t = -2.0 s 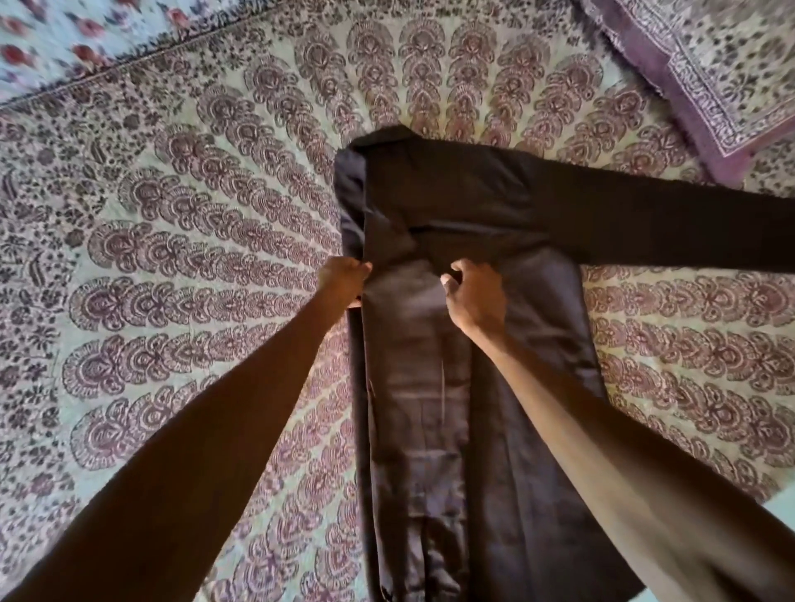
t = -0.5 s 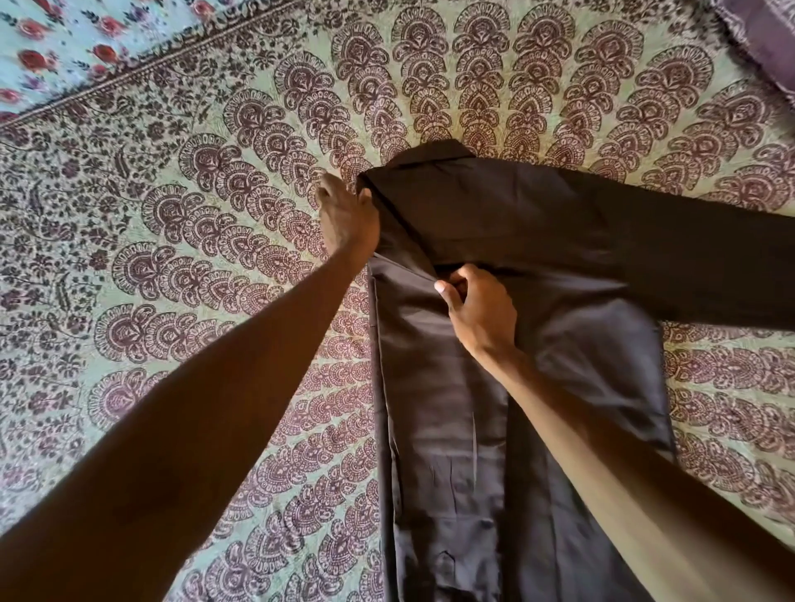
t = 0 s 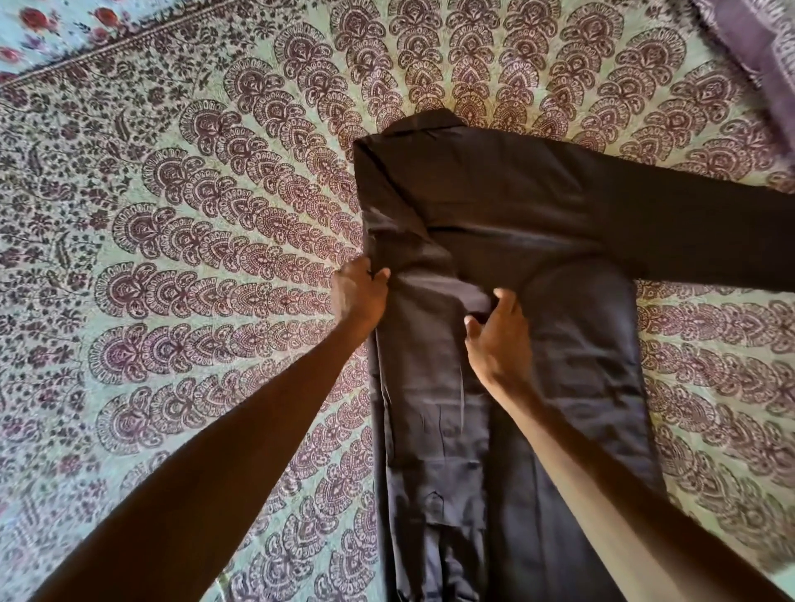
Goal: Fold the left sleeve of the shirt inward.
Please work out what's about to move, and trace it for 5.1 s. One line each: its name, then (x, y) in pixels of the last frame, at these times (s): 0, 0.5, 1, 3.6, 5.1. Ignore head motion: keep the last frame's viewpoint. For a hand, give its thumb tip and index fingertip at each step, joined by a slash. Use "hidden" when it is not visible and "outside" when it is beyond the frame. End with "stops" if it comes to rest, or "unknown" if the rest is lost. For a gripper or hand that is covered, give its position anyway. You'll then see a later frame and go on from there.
dark brown long-sleeved shirt: (497, 354) (499, 385) (503, 402) (454, 355) (468, 418)
left hand: (385, 268)/(374, 276) (396, 383)/(381, 391) (401, 492)/(385, 505) (448, 162)/(444, 160) (489, 537)/(480, 551)
right hand: (467, 318)/(495, 295) (462, 414)/(496, 386) (467, 528)/(494, 503) (462, 317)/(474, 289) outside

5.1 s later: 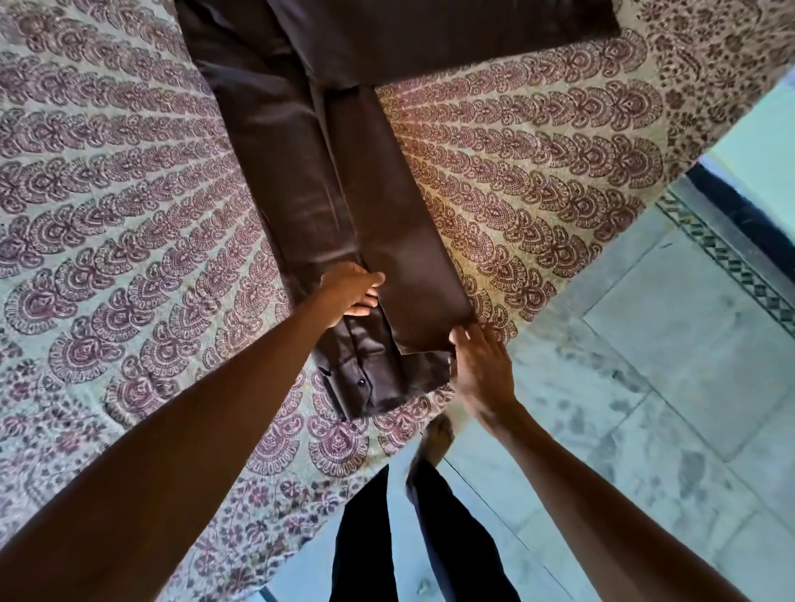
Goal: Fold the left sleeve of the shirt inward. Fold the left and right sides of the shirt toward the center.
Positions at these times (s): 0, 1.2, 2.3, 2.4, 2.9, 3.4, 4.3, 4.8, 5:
dark brown long-sleeved shirt: (333, 180) (336, 184) (331, 127) (330, 121) (335, 140) (323, 178) (335, 178) stops
left hand: (382, 275)/(375, 282) (383, 329)/(377, 327) (421, 77)/(420, 44) (403, 89)/(400, 44) (329, 30)/(320, 17) (269, 80)/(275, 97) (375, 304)/(360, 304) (394, 339)/(376, 348) (373, 293)/(362, 317)
right hand: (462, 370)/(457, 342) (492, 371)/(483, 344) (539, 64)/(541, 18) (539, 67)/(539, 23) (474, 84)/(472, 78) (351, 260)/(349, 233) (434, 309)/(445, 319) (451, 342)/(461, 350) (442, 303)/(451, 302)

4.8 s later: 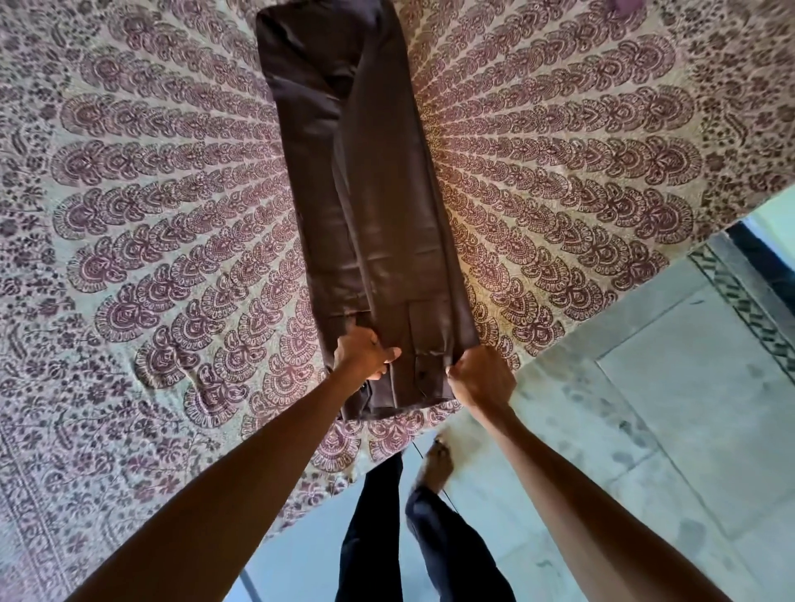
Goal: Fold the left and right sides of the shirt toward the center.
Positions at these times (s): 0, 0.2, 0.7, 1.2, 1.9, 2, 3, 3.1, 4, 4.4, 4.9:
dark brown long-sleeved shirt: (369, 199) (366, 200) (365, 194) (355, 157) (353, 152) (351, 150) (350, 147) (348, 140) (347, 128) (348, 136) (352, 134)
left hand: (400, 351)/(381, 356) (387, 305)/(373, 325) (327, 137)/(329, 148) (308, 63)/(315, 50) (259, 28)/(276, 33) (261, 24)/(276, 25) (279, 42)/(278, 36) (286, 40)/(283, 35) (330, 34)/(330, 48) (350, 20)/(351, 34) (368, 4)/(360, 8)
right hand: (453, 363)/(461, 372) (449, 324)/(458, 325) (405, 153)/(410, 148) (398, 43)/(381, 9) (366, 15)/(351, 9) (365, 15)/(353, 13) (329, 49)/(337, 38) (336, 32)/(341, 20) (371, 23)/(386, 28) (384, 13)/(383, 22) (390, 41)/(401, 57)

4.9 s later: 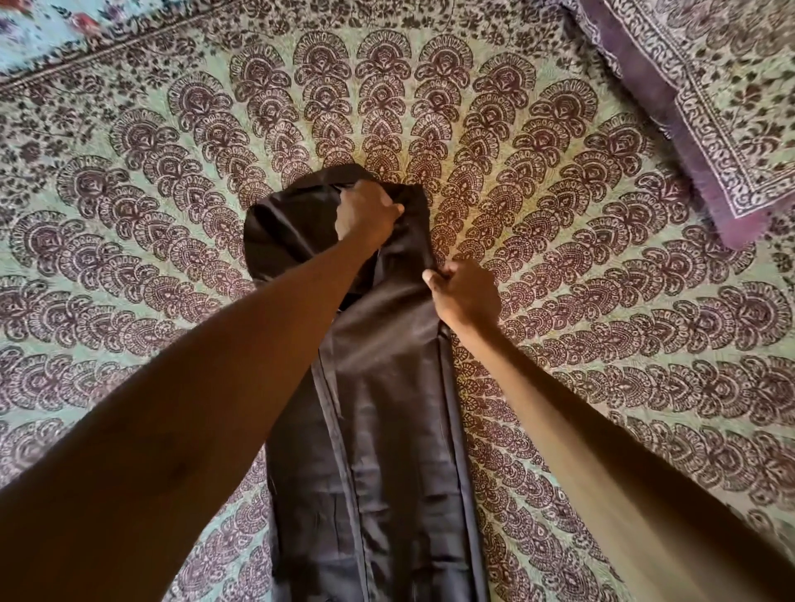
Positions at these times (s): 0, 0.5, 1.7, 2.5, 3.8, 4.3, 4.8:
dark brown long-sleeved shirt: (360, 387) (364, 396) (375, 453) (369, 462) (361, 380) stops
left hand: (400, 204)/(389, 205) (392, 229)/(381, 216) (417, 482)/(415, 414) (387, 441)/(383, 400) (250, 251)/(255, 221) (260, 213)/(222, 203) (243, 216)/(247, 215)
right hand: (425, 268)/(437, 285) (432, 305)/(458, 341) (448, 536)/(469, 529) (458, 479)/(477, 464) (374, 240)/(402, 207) (341, 240)/(361, 209) (283, 250)/(284, 239)

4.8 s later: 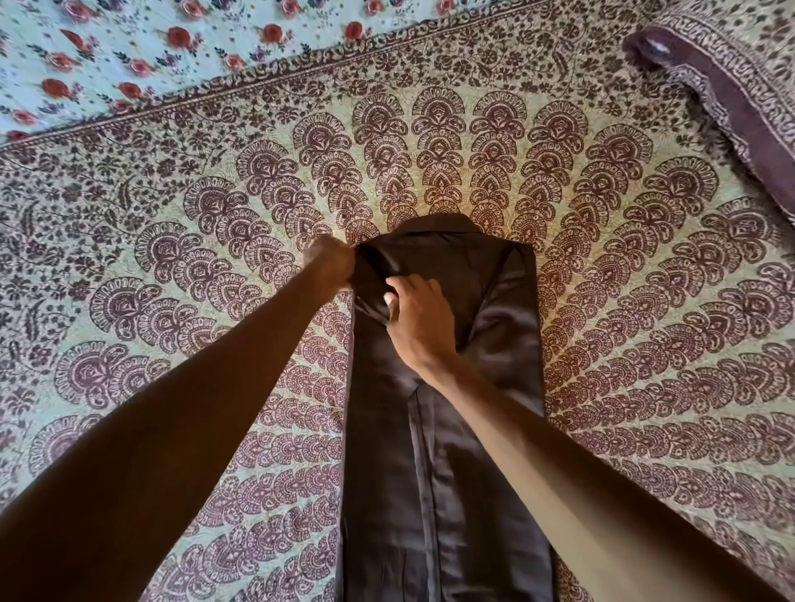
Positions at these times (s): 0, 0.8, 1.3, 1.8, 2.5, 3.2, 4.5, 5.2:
dark brown long-sleeved shirt: (445, 432) (443, 429) (443, 429) (442, 433) (444, 435) (446, 407) stops
left hand: (352, 254)/(352, 251) (344, 248)/(350, 243) (327, 246)/(342, 234) (381, 306)/(376, 267) (403, 293)/(380, 256) (418, 221)/(402, 217) (417, 237)/(403, 239) (437, 255)/(409, 260)
right hand: (389, 293)/(388, 281) (392, 291)/(391, 288) (388, 316)/(382, 302) (416, 340)/(403, 318) (479, 300)/(502, 271) (494, 238)/(497, 219) (494, 243)/(492, 225) (492, 239)/(488, 224)

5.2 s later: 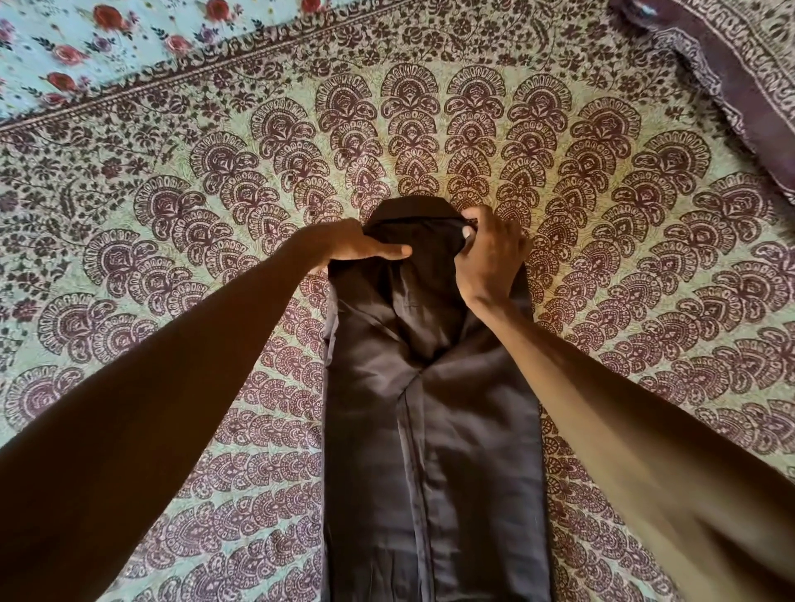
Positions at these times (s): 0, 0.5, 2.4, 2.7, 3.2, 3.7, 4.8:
left hand: (413, 254)/(385, 259) (412, 269)/(381, 265) (391, 242)/(386, 259) (395, 251)/(393, 254) (369, 248)/(328, 223) (395, 329)/(369, 292) outside
right hand: (473, 232)/(468, 216) (473, 229)/(468, 215) (472, 233)/(464, 216) (452, 233)/(462, 221) (429, 306)/(450, 266) (459, 307)/(482, 267) outside

